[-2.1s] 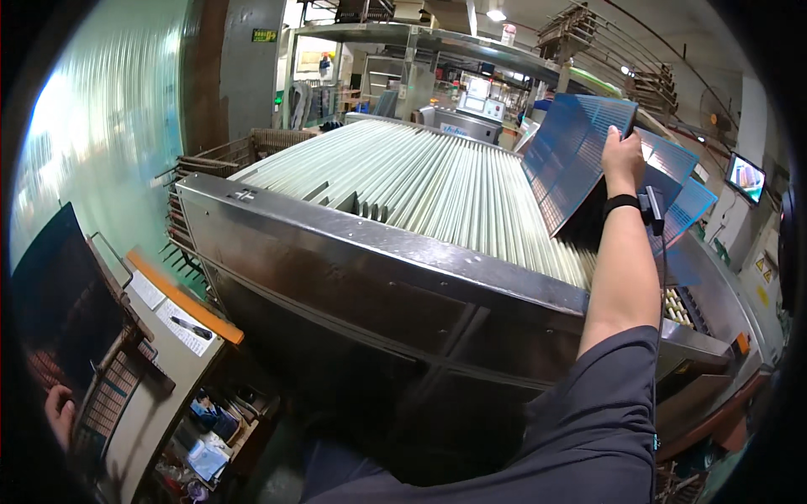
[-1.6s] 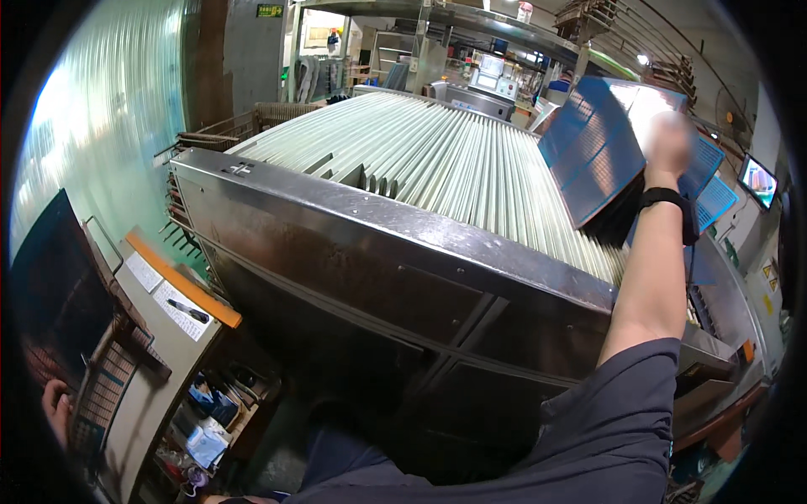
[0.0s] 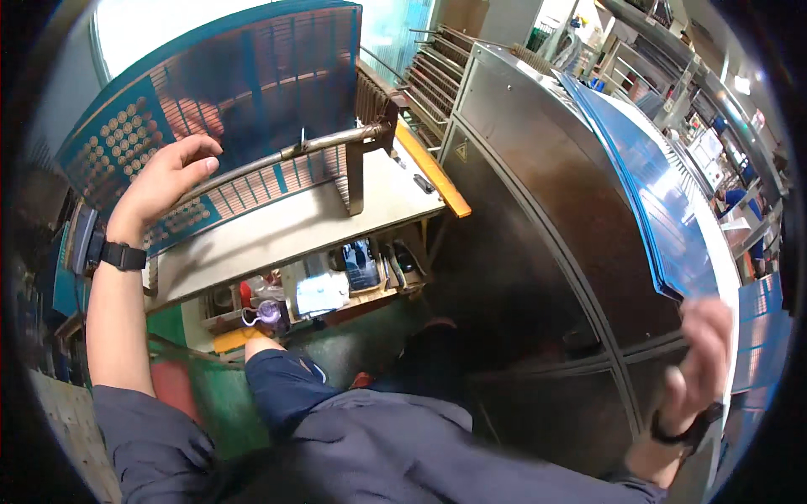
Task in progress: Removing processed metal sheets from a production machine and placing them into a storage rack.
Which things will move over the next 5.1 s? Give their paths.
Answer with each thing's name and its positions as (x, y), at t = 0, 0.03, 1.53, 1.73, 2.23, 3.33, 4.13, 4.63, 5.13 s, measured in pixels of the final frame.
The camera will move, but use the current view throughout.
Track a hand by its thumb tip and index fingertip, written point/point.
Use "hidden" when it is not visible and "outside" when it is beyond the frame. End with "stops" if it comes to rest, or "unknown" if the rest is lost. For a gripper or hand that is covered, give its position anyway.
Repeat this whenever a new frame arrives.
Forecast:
stack of blue and copper sheets: (649, 195) (649, 195) (520, 16) (339, 16) (171, 34) (141, 13) (171, 25) (189, 25) (184, 23)
right hand: (663, 340)/(675, 301) (670, 367)/(667, 319) (691, 159)/(681, 121) (694, 130)/(681, 91) unknown

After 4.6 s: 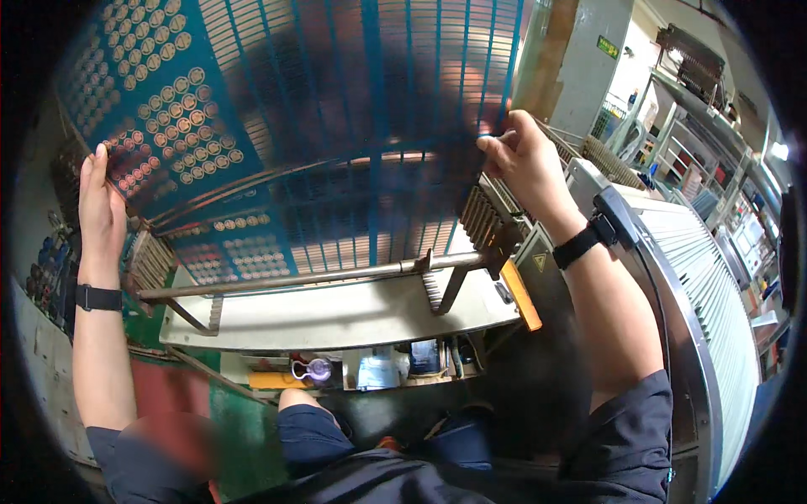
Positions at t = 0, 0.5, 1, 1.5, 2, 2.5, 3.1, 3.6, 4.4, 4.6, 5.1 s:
stack of blue and copper sheets: (303, 82) (320, 78) (310, 89) (293, 95) (314, 98) (296, 103) (321, 96) (302, 113) (325, 108) (327, 107) (310, 145)
left hand: (101, 147)/(117, 139) (118, 138)/(130, 139) (112, 157)/(125, 151) (108, 165)/(121, 161) (110, 165)/(118, 165) (108, 169)/(119, 161) (106, 173)/(116, 167) (107, 177)/(98, 169) (113, 167)/(109, 162) (106, 175)/(100, 162) (96, 184)/(91, 164)
right hand: (481, 143)/(496, 130) (511, 153)/(519, 130) (492, 165)/(500, 151) (477, 171)/(491, 159) (509, 173)/(518, 166) (481, 186)/(497, 173) (510, 181)/(518, 176) (492, 189)/(504, 186) (509, 177)/(513, 183) (511, 183)/(514, 191) (521, 176)/(523, 169)

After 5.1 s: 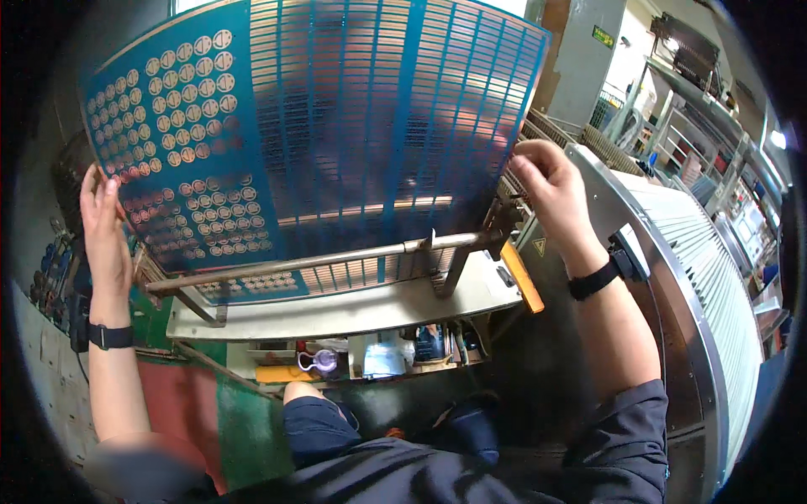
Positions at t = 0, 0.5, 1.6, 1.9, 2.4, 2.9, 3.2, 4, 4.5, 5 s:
stack of blue and copper sheets: (315, 139) (316, 145) (324, 185) stops
left hand: (107, 178)/(100, 161) (179, 48)/(182, 7) (193, 58)/(190, 51) (285, 211)/(296, 171) (417, 249)/(412, 244) (414, 254)/(407, 246) (415, 249)/(407, 241) (375, 250)/(375, 233) (364, 253)/(367, 220) (369, 256)/(372, 221)
right hand: (518, 160)/(520, 155) (405, 236)/(426, 237) (420, 241)/(432, 244) (416, 228)/(432, 232) (442, 236)/(444, 223) (446, 255)/(438, 227) (451, 250)/(437, 224) (665, 208)/(684, 164) unknown

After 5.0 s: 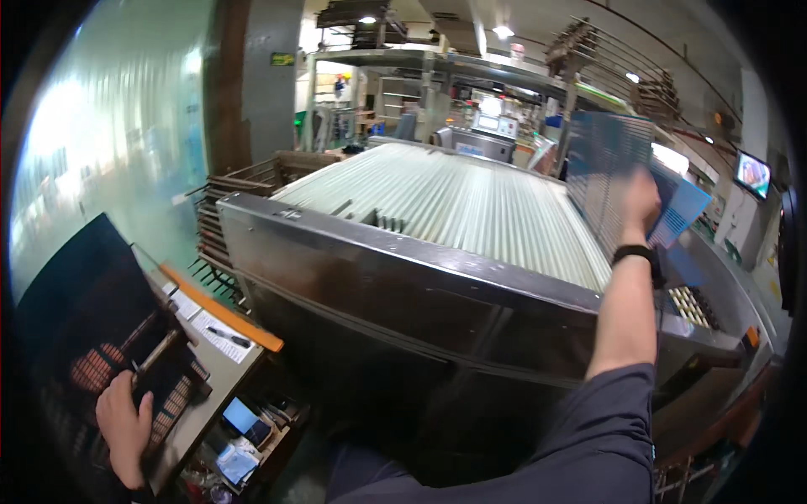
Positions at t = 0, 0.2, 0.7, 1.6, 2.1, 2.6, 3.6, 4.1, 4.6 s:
blue and copper sheet: (608, 176) (570, 115) (41, 293) hidden (33, 317) (47, 324) (34, 314) (70, 363) (93, 399)
right hand: (640, 167)/(640, 175) (636, 166)/(640, 143) (356, 81)/(341, 74) (150, 106)/(141, 110) unknown

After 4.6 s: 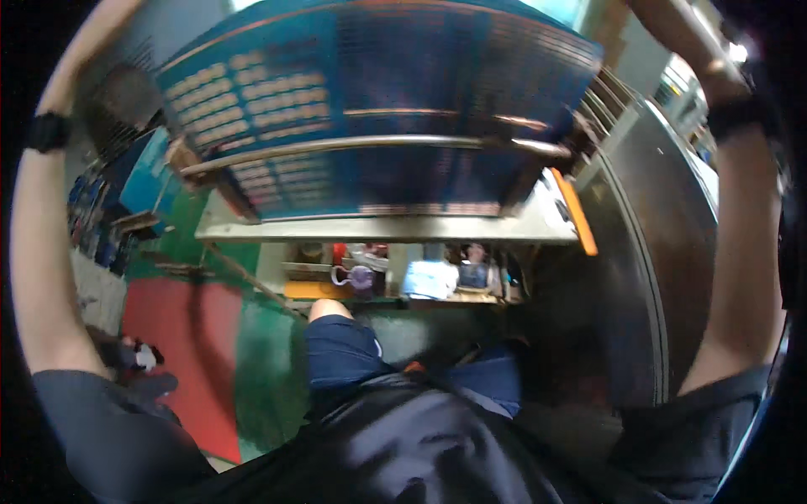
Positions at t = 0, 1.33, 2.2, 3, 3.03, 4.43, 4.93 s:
left hand: outside (231, 204)/(228, 199) (239, 202)/(235, 199) (250, 216)/(241, 194) (251, 218)/(241, 195) (246, 90)/(241, 18) (225, 109)/(225, 32)
right hand: outside (594, 77)/(603, 51) (594, 100)/(591, 53) (510, 139)/(508, 132) (511, 139)/(509, 131) (516, 142)/(536, 145) (515, 137)/(523, 138)

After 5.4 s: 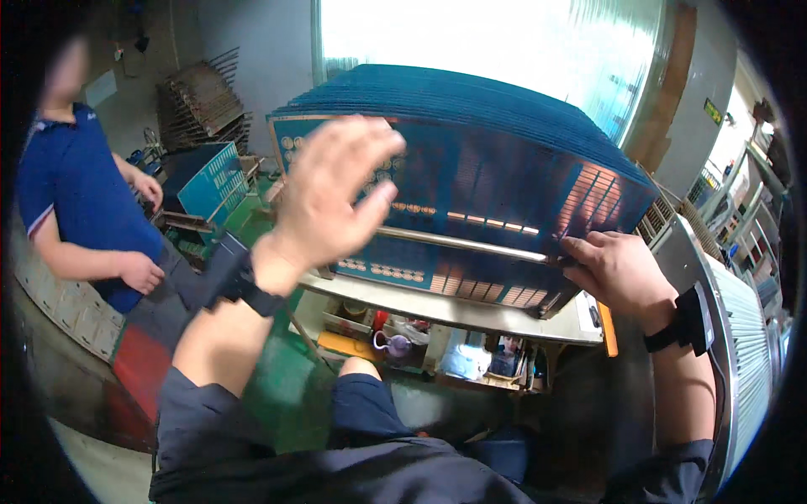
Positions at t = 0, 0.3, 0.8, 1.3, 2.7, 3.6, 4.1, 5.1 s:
left hand: (380, 186)/(398, 141) (440, 254)/(455, 225) (448, 261)/(458, 232) (452, 257)/(453, 228) (439, 267)/(451, 234) (281, 137)/(297, 134) (261, 150)/(271, 149) (274, 144)/(285, 141)
right hand: (574, 272)/(574, 246) (565, 272)/(582, 256) (556, 273)/(575, 258) (721, 274)/(734, 263) (713, 279)/(723, 266) (610, 201)/(607, 191) (639, 225)/(646, 210) (606, 229)/(615, 217)

